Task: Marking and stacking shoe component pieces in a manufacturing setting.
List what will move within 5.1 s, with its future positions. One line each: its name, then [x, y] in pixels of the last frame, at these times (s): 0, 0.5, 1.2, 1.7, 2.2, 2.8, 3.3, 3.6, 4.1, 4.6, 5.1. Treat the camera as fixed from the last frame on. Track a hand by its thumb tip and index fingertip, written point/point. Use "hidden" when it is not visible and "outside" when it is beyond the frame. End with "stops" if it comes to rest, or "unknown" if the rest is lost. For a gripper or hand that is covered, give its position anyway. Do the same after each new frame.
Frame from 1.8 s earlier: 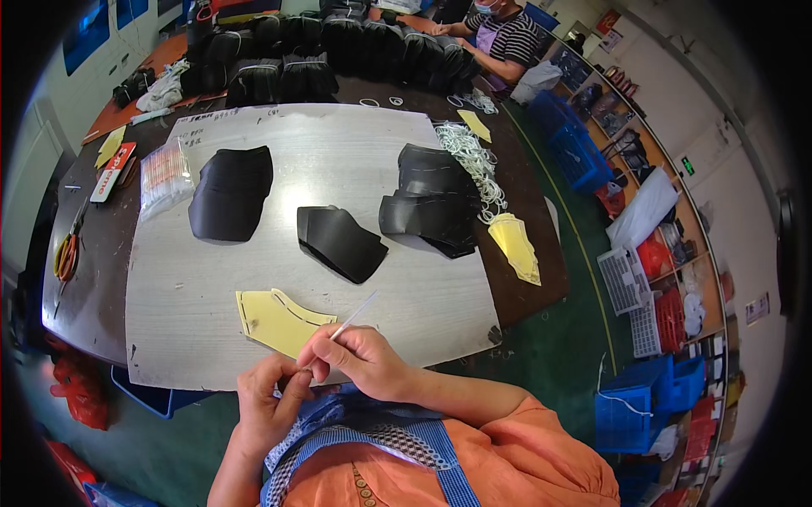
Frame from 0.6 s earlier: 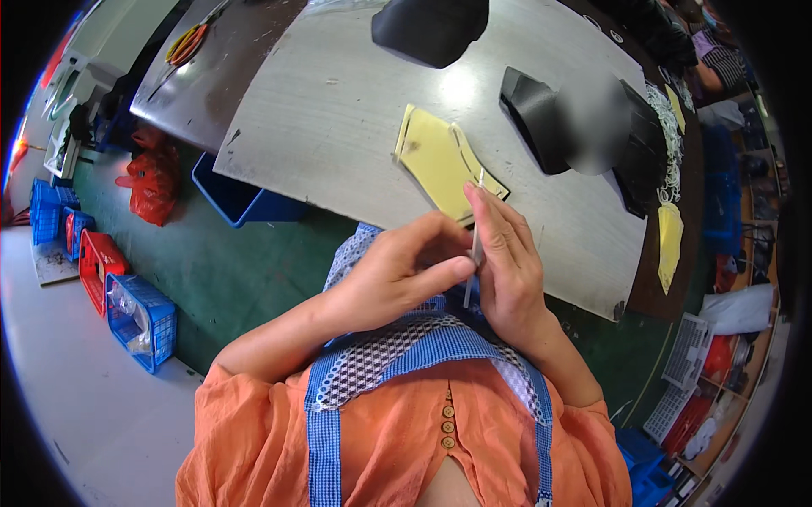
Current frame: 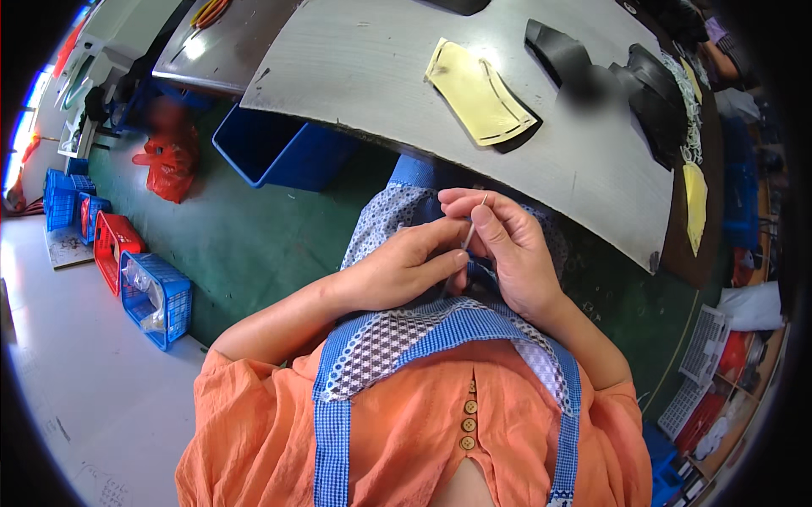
yellow slotted template: [478, 95] [478, 95] [478, 95] [478, 95] [478, 95] [478, 95] [513, 90] [590, 54] [489, 109] [488, 108] [482, 101]
thin white marking pen: [471, 232] [464, 199] hidden hidden hidden [523, 206] [582, 145] [646, 128] [589, 196] [606, 129] [507, 46]
black leather shoe piece: [520, 132] [520, 132] [520, 132] [520, 132] [520, 132] [520, 132] [547, 116] [556, 41] stops
black leather shoe piece: outside outside outside outside outside outside outside [452, 36] [449, 121] hidden hidden
left hand: [467, 253]/[471, 254] [457, 202]/[458, 216] [451, 209]/[458, 228] [447, 209]/[456, 226] [450, 205]/[456, 226] [475, 205]/[491, 176] [479, 91]/[506, 45] [438, 92]/[452, 41] [514, 195]/[531, 153] [504, 195]/[525, 157] [502, 195]/[514, 167]
right hand: [481, 201]/[451, 200] [465, 186]/[441, 194] [460, 198]/[439, 199] [448, 218]/[431, 210] [452, 214]/[439, 206] [516, 184]/[526, 162] [537, 118]/[554, 104] [628, 90]/[626, 83] [542, 160]/[549, 146] [573, 98]/[572, 89] [480, 52]/[480, 64]

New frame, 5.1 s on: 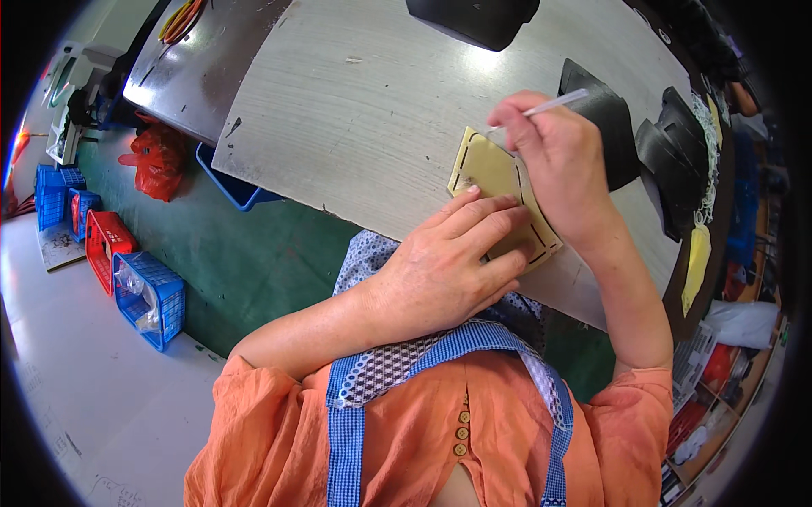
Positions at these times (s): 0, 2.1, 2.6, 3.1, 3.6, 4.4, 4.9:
yellow slotted template: [495, 177] [485, 166] [506, 172] [523, 212] [573, 183] [494, 170] [504, 171]
thin white marking pen: [538, 109] [523, 122] [616, 202] [575, 230] [644, 250] [514, 112] [595, 251]
black leather shoe piece: hidden [481, 8] [481, 8] [481, 8] [512, 191] hidden hidden
left hand: [500, 286]/[518, 259] [511, 258]/[531, 231] [513, 254]/[533, 227] [523, 209]/[541, 142] [475, 271]/[503, 216] [500, 271]/[523, 250] [503, 265]/[524, 239]
right hand: [504, 116]/[499, 125] [496, 121]/[497, 133] [577, 201]/[573, 212] [560, 196]/[569, 183] [617, 221]/[616, 219] [485, 126]/[485, 134] [557, 236]/[556, 245]

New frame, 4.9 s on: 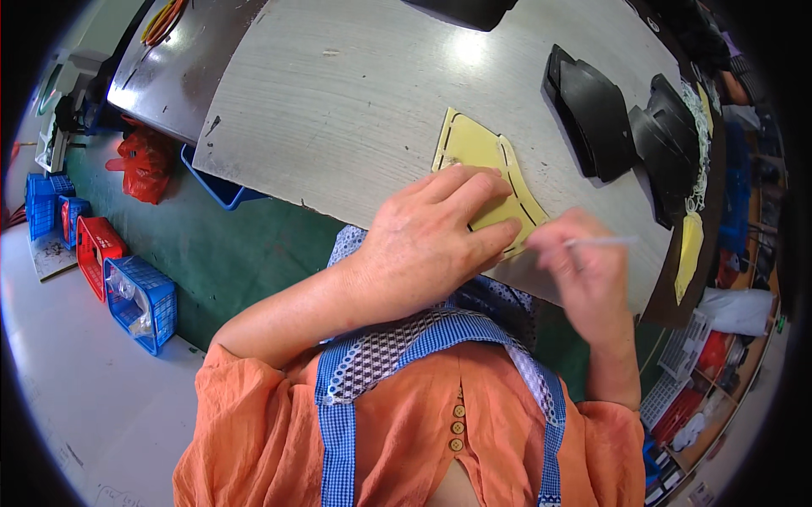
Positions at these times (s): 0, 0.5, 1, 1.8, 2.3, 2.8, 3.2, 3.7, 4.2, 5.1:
yellow slotted template: [488, 162] [532, 147] [525, 192] [488, 175] [492, 182] [491, 177] [528, 179] [533, 183] [487, 171] [486, 171]
thin white marking pen: [584, 242] [608, 200] [608, 249] [521, 110] [611, 218] [586, 255] [593, 222] [614, 243] [604, 192] [569, 139]
black leather shoe piece: [463, 11] [463, 11] [474, 198] hidden hidden hidden hidden [599, 114] stops
black leather shoe piece: hidden hidden outside outside outside outside outside [480, 188] hidden hidden
left hand: [490, 258]/[510, 231] [489, 131]/[508, 52] [478, 275]/[504, 233] [485, 278]/[513, 256] [487, 272]/[515, 247] [494, 265]/[516, 241] [500, 163]/[525, 90] [477, 271]/[495, 217] [498, 262]/[519, 230] [489, 261]/[511, 240]
right hand: [545, 227]/[544, 237] [581, 169]/[591, 167] [580, 221]/[581, 213] [490, 126]/[488, 131] [564, 199]/[560, 209] [543, 253]/[544, 254] [563, 194]/[576, 184] [587, 212]/[586, 205] [551, 166]/[551, 154] [527, 142]/[525, 146]

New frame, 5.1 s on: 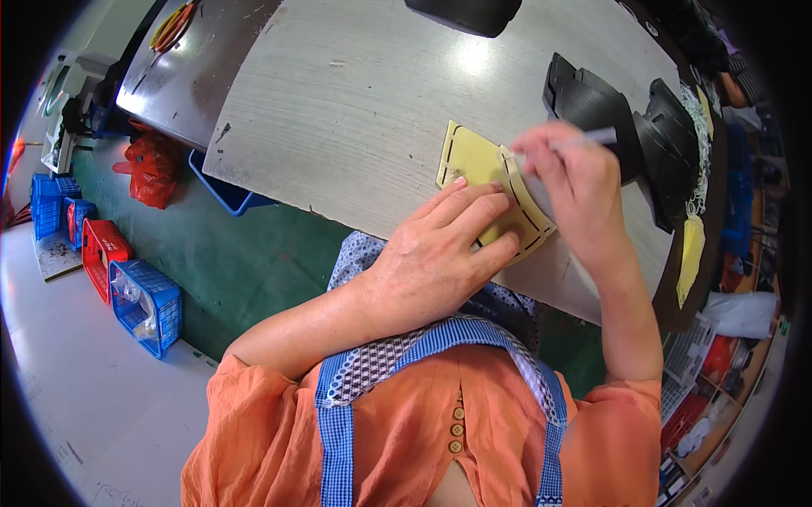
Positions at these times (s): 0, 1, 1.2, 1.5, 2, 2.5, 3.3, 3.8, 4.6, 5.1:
yellow slotted template: [488, 175] [492, 192] [492, 192] [492, 192] [492, 192] [492, 192] [492, 192] [492, 192] [548, 158] [550, 173]
thin white marking pen: [568, 143] [534, 158] [160, 156] [207, 160] hidden hidden hidden hidden hidden hidden
thin white marking pen: hidden hidden hidden hidden hidden hidden hidden [562, 267] [609, 222] [623, 232]
black leather shoe piece: [463, 14] [463, 14] [463, 14] [463, 14] [463, 14] [463, 14] [463, 14] [463, 14] [463, 14] [474, 174]
left hand: [492, 263]/[513, 242] [426, 193]/[418, 193] [180, 183]/[198, 180] [189, 180]/[192, 181] outside outside [518, 189]/[539, 164] [488, 278]/[478, 270] [484, 139]/[517, 69] [453, 263]/[481, 204]
right hand: [527, 146]/[526, 150] [583, 174]/[514, 176] [591, 177]/[554, 165] [596, 154]/[570, 142] [530, 140]/[514, 138] [506, 154]/[499, 149] [495, 171]/[500, 129] [575, 255]/[518, 276] [574, 188]/[591, 185] [596, 201]/[595, 199]

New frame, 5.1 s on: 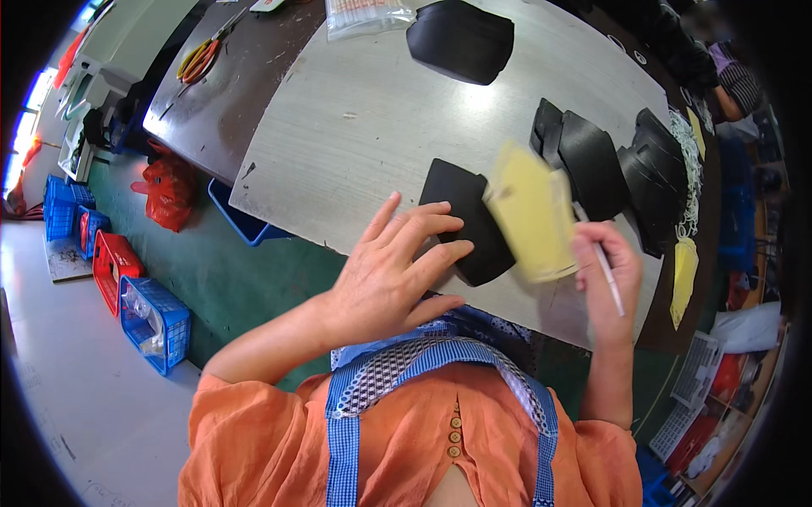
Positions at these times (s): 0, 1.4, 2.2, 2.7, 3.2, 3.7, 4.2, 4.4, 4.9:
yellow slotted template: [533, 213] [462, 198] [605, 160] [465, 210] [454, 211] [463, 208] [470, 208] [488, 257] [609, 168]
thin white marking pen: [603, 261] [551, 240] [657, 239] [549, 273] [470, 160] [576, 236] [543, 287] [568, 263] [656, 253]
black leather shoe piece: [464, 218] hidden [558, 167] [558, 167] [558, 167] [558, 167] [558, 167] [558, 167] hidden
black leather shoe piece: [461, 42] [461, 42] [455, 95] [417, 198] hidden hidden hidden hidden [565, 166]
black leather shoe piece: hidden hidden [452, 54] [452, 54] [452, 54] [452, 54] [452, 54] [452, 54] [469, 122]
left hand: [448, 296]/[471, 243] [476, 284]/[493, 254] [437, 179]/[449, 109] [482, 287]/[498, 257] [472, 296]/[489, 269] [475, 288]/[489, 261] [471, 290]/[484, 259] [472, 279]/[494, 230] [437, 212]/[450, 146]
right hand: [577, 235]/[576, 233] [524, 238]/[520, 247] [638, 208]/[635, 206] [526, 249]/[530, 236] [446, 169]/[448, 177] [529, 225]/[521, 235] [511, 272]/[516, 274] [519, 244]/[525, 244] [640, 221]/[636, 218]

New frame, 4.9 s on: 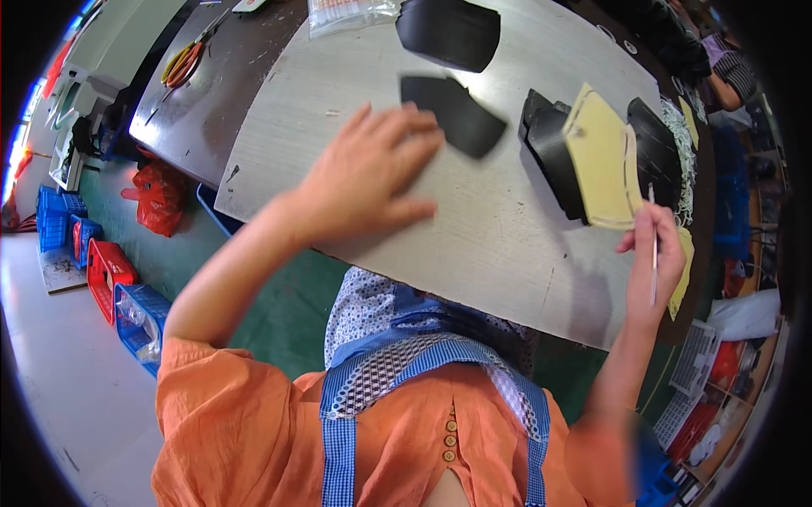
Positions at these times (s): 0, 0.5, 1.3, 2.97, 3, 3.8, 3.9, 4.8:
yellow slotted template: [603, 158] [462, 211] [443, 204] [467, 211] [467, 212] [457, 218] [458, 216] [546, 156]
thin white marking pen: [653, 245] [546, 272] [477, 173] [549, 275] [548, 276] [513, 148] [534, 190] [605, 210]
black leather shoe piece: [454, 114] [442, 175] hidden [556, 159] [556, 159] [556, 159] [556, 159] hidden
black leather shoe piece: [449, 33] [449, 33] [449, 33] [411, 200] [411, 202] hidden hidden [567, 150]
black leather shoe piece: hidden hidden hidden [435, 51] [435, 51] [435, 51] [435, 51] [438, 29]
left hand: [426, 208]/[437, 140] [474, 295]/[498, 262] [472, 294]/[491, 271] [467, 297]/[487, 263] [468, 298]/[489, 265] [459, 295]/[479, 276] [459, 294]/[479, 274] [455, 124]/[466, 63]
right hand: [636, 212]/[631, 210] [523, 251]/[530, 232] [446, 177]/[448, 184] [522, 257]/[528, 246] [519, 258]/[526, 246] [480, 158]/[476, 168] [504, 186]/[499, 198] [576, 195]/[588, 197]

